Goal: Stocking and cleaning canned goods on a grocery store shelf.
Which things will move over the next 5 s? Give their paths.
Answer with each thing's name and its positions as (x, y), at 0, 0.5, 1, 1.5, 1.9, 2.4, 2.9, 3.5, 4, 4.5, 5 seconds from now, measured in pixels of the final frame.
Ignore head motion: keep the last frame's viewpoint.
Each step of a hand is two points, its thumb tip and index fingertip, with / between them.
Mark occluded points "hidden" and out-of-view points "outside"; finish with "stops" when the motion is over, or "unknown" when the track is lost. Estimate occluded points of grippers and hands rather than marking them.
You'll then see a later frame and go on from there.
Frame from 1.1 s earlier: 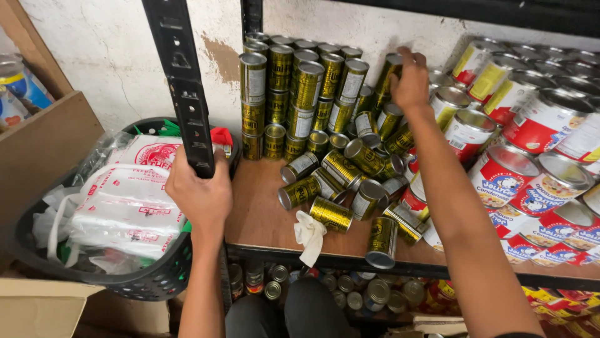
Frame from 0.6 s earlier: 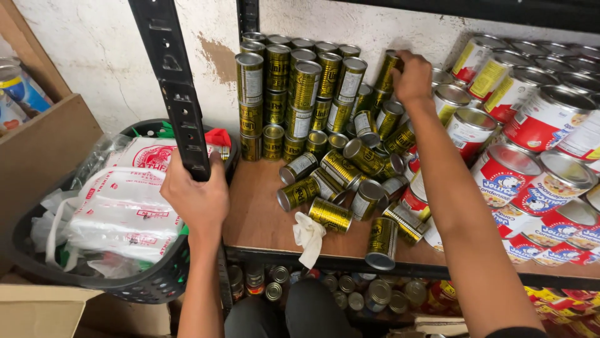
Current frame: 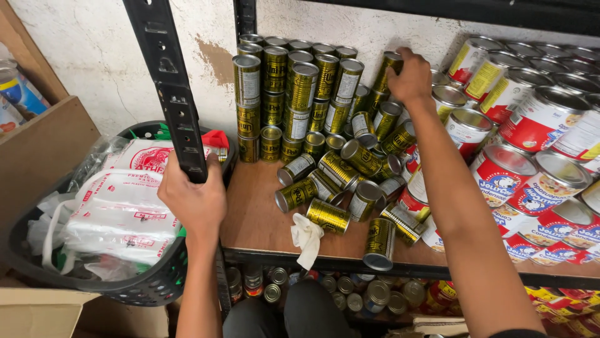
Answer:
gold-green labeled tin can: (387, 71) (400, 76) stops
gold-green labeled tin can: (385, 120) (384, 122) (383, 75) (369, 74) (365, 71) (363, 71) (364, 68) (369, 71) stops
right hand: (393, 72)/(400, 52) (384, 110)/(397, 103) (383, 81)/(395, 60) (369, 74)/(378, 56) (370, 72)/(376, 57) (375, 72)/(376, 58) (368, 82)/(381, 52) (360, 92)/(391, 54) (360, 95)/(388, 52) (355, 95)/(383, 54) (358, 87)/(377, 73)

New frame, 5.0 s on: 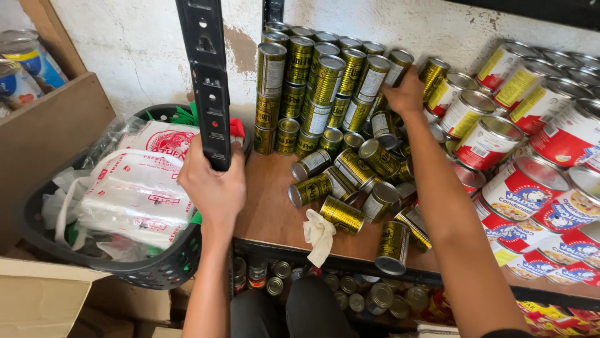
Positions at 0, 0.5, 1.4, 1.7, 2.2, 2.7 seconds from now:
left hand: (235, 146)/(222, 142) (237, 142)/(222, 141) (231, 146)/(219, 141) (232, 146)/(220, 140) (230, 146)/(220, 141) (233, 150)/(210, 153)
right hand: (381, 84)/(401, 71) (383, 80)/(397, 70) (381, 81)/(399, 71) (384, 80)/(407, 63) (413, 61)/(427, 43) (419, 232)/(434, 245)

